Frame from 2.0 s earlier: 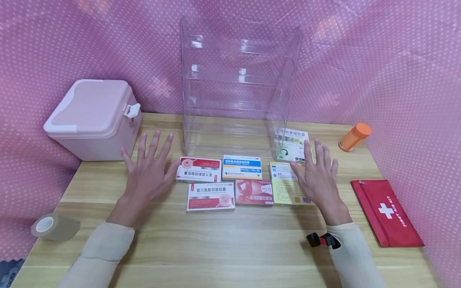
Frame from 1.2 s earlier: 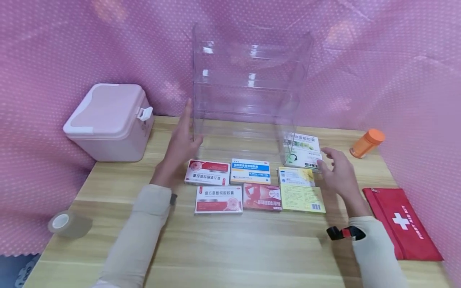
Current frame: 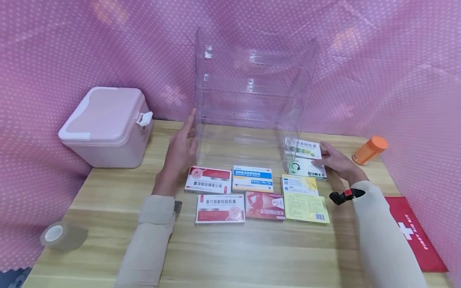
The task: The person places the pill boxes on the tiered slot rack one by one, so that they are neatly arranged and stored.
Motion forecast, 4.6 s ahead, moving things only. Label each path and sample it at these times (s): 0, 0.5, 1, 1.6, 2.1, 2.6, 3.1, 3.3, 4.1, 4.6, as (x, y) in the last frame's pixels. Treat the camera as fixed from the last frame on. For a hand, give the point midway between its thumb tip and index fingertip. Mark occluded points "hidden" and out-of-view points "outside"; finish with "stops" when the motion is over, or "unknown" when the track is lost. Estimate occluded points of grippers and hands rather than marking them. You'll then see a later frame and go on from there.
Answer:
white medicine box with green picture strip: (303, 149) (303, 148) (306, 146) (341, 113) (322, 78) (316, 80) (306, 75) (300, 71) (279, 53) (277, 41)
right hand: (313, 150) (310, 148) (317, 145) (354, 119) (341, 85) (333, 85) (324, 78) (318, 73) (298, 54) (294, 40)

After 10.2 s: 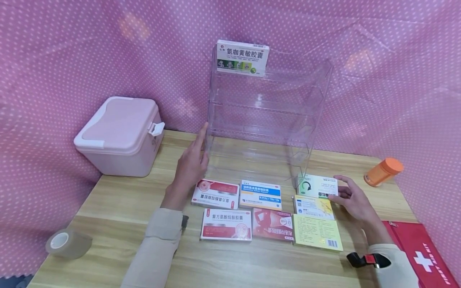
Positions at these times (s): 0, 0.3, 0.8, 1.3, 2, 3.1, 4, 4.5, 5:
white and green medicine box with circular arrow: (318, 186) (318, 186) (326, 179) (331, 160) (324, 98) (302, 51) (288, 68) stops
right hand: (326, 185) (328, 184) (336, 179) (341, 161) (341, 100) (315, 47) (306, 66) (315, 70) (328, 132)

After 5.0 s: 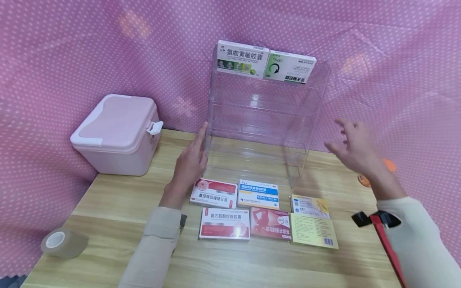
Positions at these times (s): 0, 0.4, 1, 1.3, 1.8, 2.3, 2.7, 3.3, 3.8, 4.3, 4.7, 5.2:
small white and yellow medicine box: (310, 206) (310, 206) (310, 206) (310, 206) (313, 205) (315, 202) (316, 201) (323, 188) (322, 168) (308, 129) (292, 99) (279, 83)
right hand: (325, 131) (319, 194) (319, 205) (317, 206) (320, 206) (325, 204) (326, 200) (334, 188) (334, 169) (321, 130) (307, 98) (294, 81)

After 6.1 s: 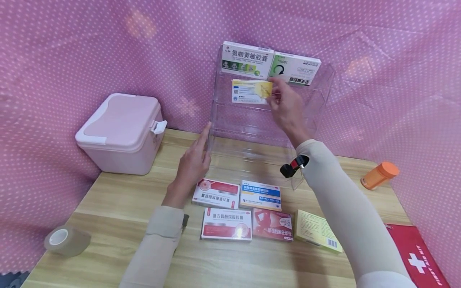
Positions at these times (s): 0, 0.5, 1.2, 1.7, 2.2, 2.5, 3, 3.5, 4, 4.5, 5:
small white and yellow medicine box: (252, 91) (238, 91) stops
right hand: (265, 90) (254, 90) (269, 95) (299, 144) (314, 202) (324, 221) (323, 229) stops

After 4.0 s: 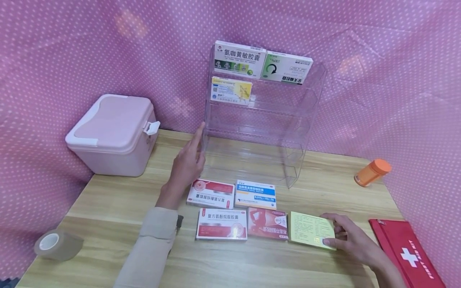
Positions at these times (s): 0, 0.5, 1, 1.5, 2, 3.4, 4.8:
pale yellow-green medicine box with barcode: (312, 230) (314, 232) (316, 233) (316, 232) (316, 225) (309, 204) (300, 146)
right hand: (318, 228) (319, 228) (320, 229) (324, 228) (325, 221) (319, 201) (316, 146)

